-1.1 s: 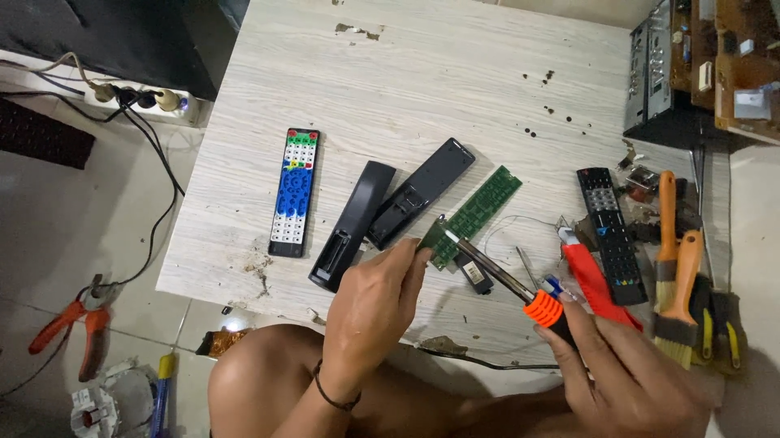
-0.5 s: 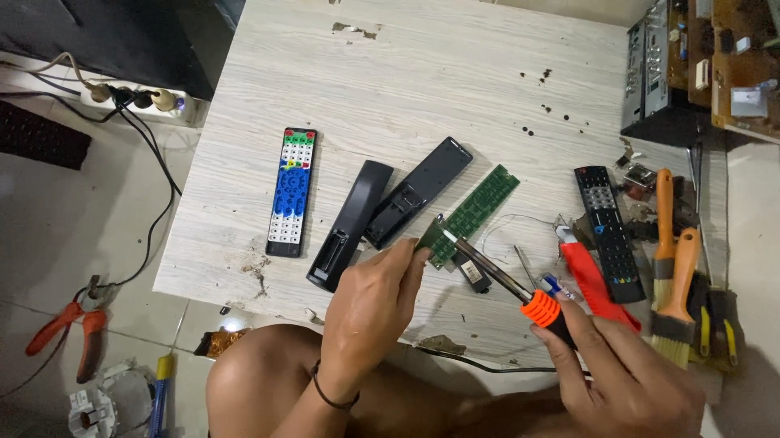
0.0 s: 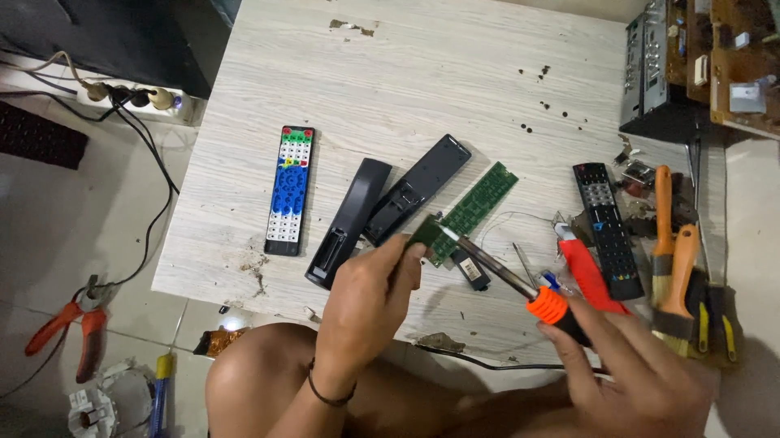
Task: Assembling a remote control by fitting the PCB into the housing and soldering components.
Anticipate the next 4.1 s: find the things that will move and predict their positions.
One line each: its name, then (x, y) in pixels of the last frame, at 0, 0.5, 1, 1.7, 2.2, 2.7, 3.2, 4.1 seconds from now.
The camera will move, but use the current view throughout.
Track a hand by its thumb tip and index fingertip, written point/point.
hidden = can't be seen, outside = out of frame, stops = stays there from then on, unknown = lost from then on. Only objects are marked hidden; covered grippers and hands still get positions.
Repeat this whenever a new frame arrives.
soldering iron with orange collar: (546, 304) (609, 266) (571, 266) (557, 266) (558, 270) (559, 277) (554, 279) (569, 264)
small green circuit board: (420, 242) (459, 280) (491, 317) (488, 320) (488, 321) (488, 328) (487, 328) (481, 314)
left hand: (418, 257)/(409, 278) (457, 287)/(473, 307) (489, 325)/(474, 351) (488, 331)/(491, 353) (490, 331)/(490, 353) (489, 334)/(489, 361) (487, 334)/(491, 363) (480, 322)/(490, 345)
right hand: (557, 334)/(571, 301) (573, 307)/(557, 288) (542, 304)/(525, 293) (537, 306)/(523, 298) (536, 306)/(519, 301) (535, 321)/(520, 304) (531, 323)/(515, 302) (536, 307)/(521, 292)

